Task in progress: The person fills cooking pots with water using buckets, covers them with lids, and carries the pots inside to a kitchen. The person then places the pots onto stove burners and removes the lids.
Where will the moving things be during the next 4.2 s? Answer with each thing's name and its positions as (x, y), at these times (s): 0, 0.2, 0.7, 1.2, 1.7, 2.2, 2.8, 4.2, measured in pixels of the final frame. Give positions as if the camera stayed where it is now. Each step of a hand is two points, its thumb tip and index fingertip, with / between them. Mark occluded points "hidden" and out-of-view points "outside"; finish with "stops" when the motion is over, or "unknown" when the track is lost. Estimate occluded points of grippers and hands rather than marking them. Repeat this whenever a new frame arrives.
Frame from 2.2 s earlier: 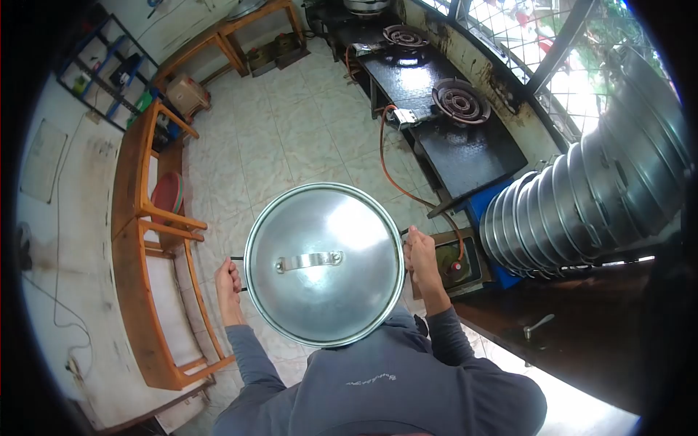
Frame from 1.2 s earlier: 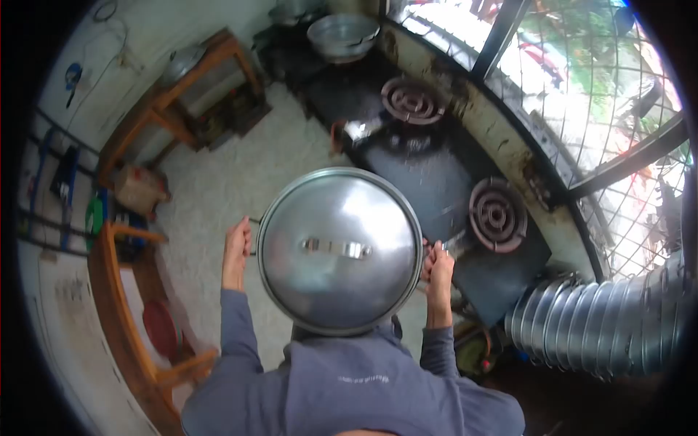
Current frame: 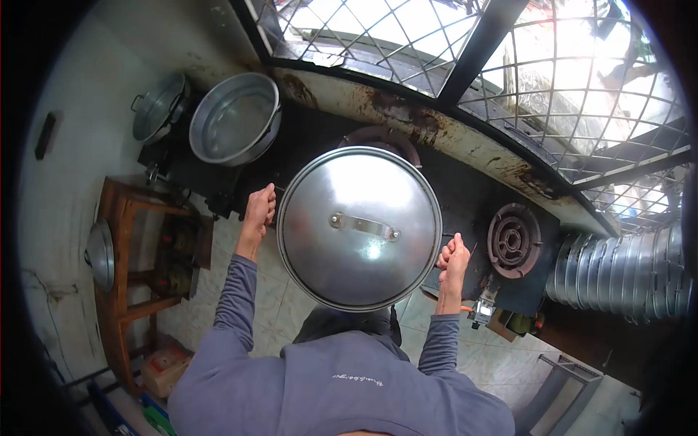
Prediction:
large aluminium pot with two side handles: (359, 230) (366, 208) (380, 164) (379, 159) (380, 159) (379, 166) stops
domed steel lid with strap handle: (359, 228) (368, 201) (381, 153) (380, 147) (381, 147) (376, 157) stops
left hand: (271, 184)/(270, 200) (287, 152)/(284, 167) (314, 107)/(309, 118) (320, 105)/(315, 115) (320, 107)/(318, 117) (294, 125)/(296, 122) (236, 287)/(240, 286) (180, 176)/(187, 169)
right hand: (461, 234)/(455, 251) (464, 210)/(458, 226) (466, 166)/(460, 178) (459, 159)/(455, 171) (460, 157)/(456, 169) (455, 168)/(467, 174) (260, 270)/(273, 260) (249, 187)/(253, 182)

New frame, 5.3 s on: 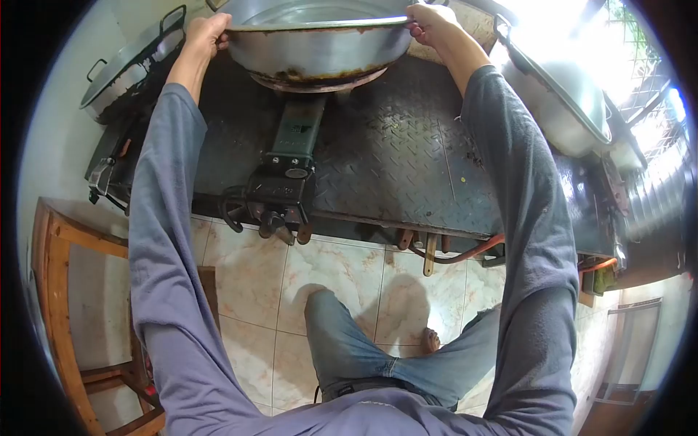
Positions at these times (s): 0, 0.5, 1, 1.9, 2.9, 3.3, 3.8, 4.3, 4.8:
wide aluminium pot with scorched base: (318, 41) (316, 51) (310, 50) (326, 41) (321, 16) (321, 16) (322, 20) (320, 32) (318, 43)
left hand: (230, 14)/(227, 23) (222, 17)/(219, 27) (228, 16)/(225, 26) (333, 64)/(330, 25) (199, 119)/(179, 100) outside outside outside/(229, 1) outside
right hand: (410, 11)/(413, 16) (414, 13)/(416, 19) (456, 21)/(449, 45) (445, 328)/(443, 308) (523, 347)/(511, 346) (496, 11)/(494, 32) outside outside outside/(437, 4)

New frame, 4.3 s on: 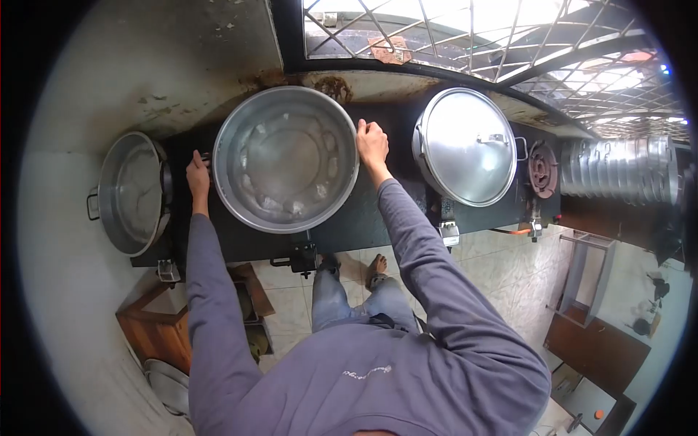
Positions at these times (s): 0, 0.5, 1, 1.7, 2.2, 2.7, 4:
left hand: (196, 151)/(203, 154) (197, 151)/(208, 153) (201, 153)/(196, 151) (428, 300)/(420, 291) (465, 272)/(455, 262) (438, 192)/(418, 183) (428, 129)/(434, 140)
right hand: (364, 121)/(367, 131) (364, 124)/(366, 134) (368, 140)/(378, 137) (453, 295)/(455, 292) (482, 306)/(480, 307) (520, 232)/(516, 230) (525, 137)/(525, 150)

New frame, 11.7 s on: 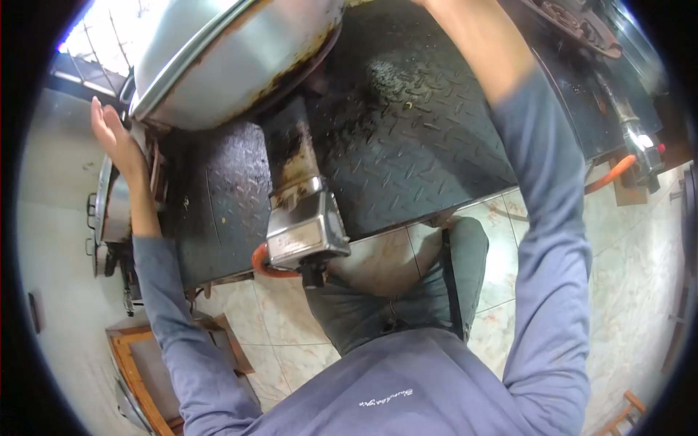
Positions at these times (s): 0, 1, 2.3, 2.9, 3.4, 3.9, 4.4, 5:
large aluminium pot with two side handles: hidden (244, 54) (243, 72) (233, 28) stops
domed steel lid with strap handle: hidden (199, 23) hidden outside outside outside outside outside

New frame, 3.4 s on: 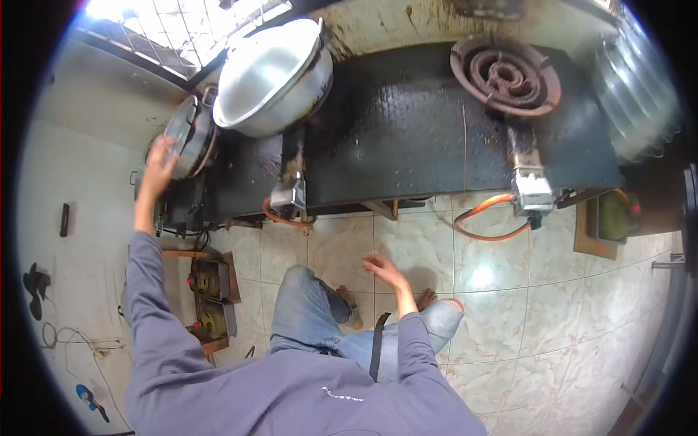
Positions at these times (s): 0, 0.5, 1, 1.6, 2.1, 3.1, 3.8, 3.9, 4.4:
domed steel lid with strap handle: (265, 69) (265, 69) (265, 69) (257, 64) outside (440, 133) (181, 259) (156, 266) (117, 316)
left hand: (174, 156)/(175, 143) (227, 320)/(235, 317) (194, 127)/(201, 129) (194, 115)/(204, 115) (233, 244)/(243, 249) (240, 343)/(249, 341) (234, 409)/(243, 406) (218, 404)/(226, 402) (207, 402)/(211, 399)
right hand: (368, 266)/(368, 261) (407, 293)/(406, 297) (338, 37)/(339, 51) (230, 37)/(223, 32) outside (418, 79)/(437, 56) (133, 249)/(139, 232) (120, 262)/(123, 249) (103, 315)/(101, 310)

